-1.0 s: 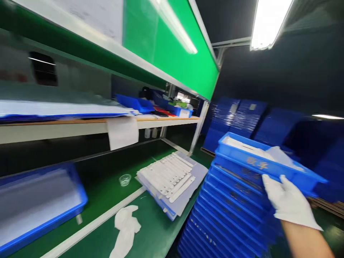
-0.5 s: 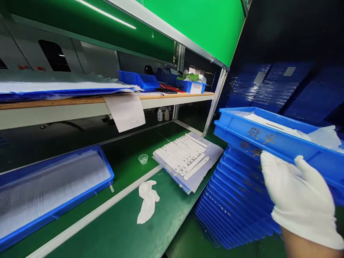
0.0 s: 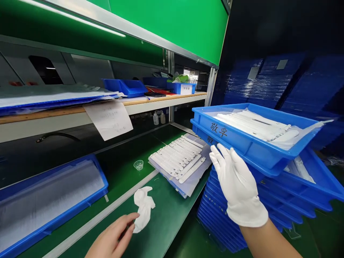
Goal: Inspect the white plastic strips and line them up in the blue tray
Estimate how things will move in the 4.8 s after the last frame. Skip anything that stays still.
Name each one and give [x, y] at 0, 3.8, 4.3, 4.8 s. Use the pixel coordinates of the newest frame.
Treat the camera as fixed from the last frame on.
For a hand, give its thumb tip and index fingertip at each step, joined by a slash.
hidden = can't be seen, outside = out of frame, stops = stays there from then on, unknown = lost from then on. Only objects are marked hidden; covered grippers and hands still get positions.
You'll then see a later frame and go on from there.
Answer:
right hand: [238, 152]/[226, 142] [91, 221]/[100, 221] unknown

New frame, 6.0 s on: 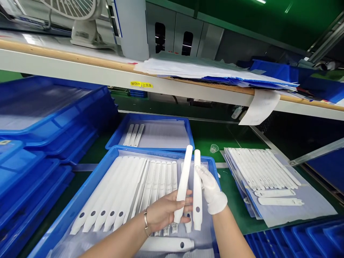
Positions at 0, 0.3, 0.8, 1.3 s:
left hand: [187, 202]/[192, 194] [187, 203]/[193, 200] [191, 210]/[192, 200] [191, 212]/[192, 199]
right hand: [199, 167]/[196, 174] [197, 168]/[193, 172] [198, 168]/[192, 168] [198, 168]/[193, 172]

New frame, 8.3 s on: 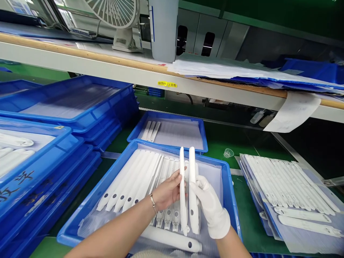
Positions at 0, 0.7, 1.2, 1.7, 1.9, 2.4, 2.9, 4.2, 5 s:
white plastic strip with hole: [183, 191] [183, 189] [182, 188] [182, 187] [183, 183] [184, 177] [184, 187] [184, 197] [177, 186]
white plastic strip with hole: [193, 190] [190, 188] [196, 189] [192, 188] [192, 183] [193, 178] [192, 187] [189, 198] [190, 191]
left hand: [183, 175]/[186, 169] [183, 178]/[189, 171] [182, 176]/[184, 165] [184, 178]/[183, 166] [185, 180]/[183, 165] [184, 182]/[183, 167] [185, 181]/[183, 166] [189, 185]/[183, 169] [187, 184]/[186, 176]
right hand: [192, 184]/[189, 182] [188, 186]/[187, 187] [198, 182]/[194, 178] [194, 182]/[189, 178] [195, 182]/[189, 177] [193, 183]/[189, 175] [188, 186]/[185, 176] [186, 188]/[182, 187] [187, 190]/[182, 182]

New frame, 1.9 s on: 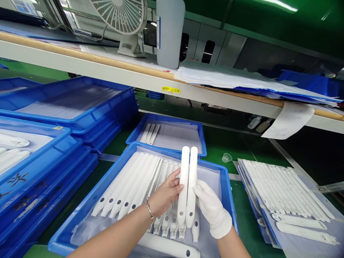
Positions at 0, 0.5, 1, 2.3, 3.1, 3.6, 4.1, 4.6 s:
white plastic strip with hole: [183, 188] [185, 182] [184, 191] [184, 202] [177, 191] [177, 199] [196, 210] [210, 219]
white plastic strip with hole: [192, 188] [193, 182] [192, 192] [189, 203] [190, 196] [188, 198] [219, 215] [219, 217]
left hand: [185, 185]/[183, 169] [184, 186]/[183, 171] [185, 185]/[183, 170] [189, 189]/[183, 173] [188, 188]/[186, 180] [186, 187]/[187, 181] unknown
right hand: [195, 187]/[189, 181] [194, 187]/[189, 179] [188, 191]/[186, 181] [186, 193]/[182, 191] [187, 194]/[183, 187] [184, 194]/[181, 188] [222, 207]/[217, 194] [225, 211]/[220, 208]

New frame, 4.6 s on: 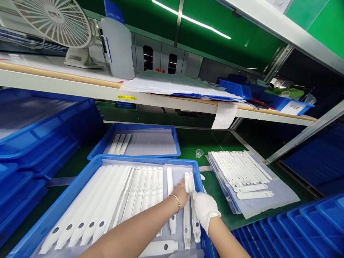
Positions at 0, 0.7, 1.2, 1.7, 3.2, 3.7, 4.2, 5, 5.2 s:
white plastic strip with hole: [187, 211] [183, 198] stops
white plastic strip with hole: [194, 206] [193, 196] stops
white plastic strip with hole: [171, 200] [169, 201] [162, 199] [157, 201] [143, 176] [144, 173] [147, 180] [143, 179] [144, 178]
white plastic strip with hole: [160, 199] [160, 199] [160, 199] [162, 200] [150, 191] [149, 184] [151, 191] stops
left hand: [188, 194]/[185, 178] [154, 186]/[156, 178] [152, 194]/[156, 188] [151, 188]/[154, 184] [150, 183]/[156, 178] [149, 184]/[155, 174] [149, 184]/[153, 176] stops
right hand: [196, 198]/[193, 198] [168, 197]/[171, 184] [166, 192]/[165, 195] [165, 190]/[164, 197] [157, 180]/[154, 173] [157, 184]/[155, 179] [159, 181]/[159, 184] [153, 185]/[154, 182] [154, 184]/[154, 180]

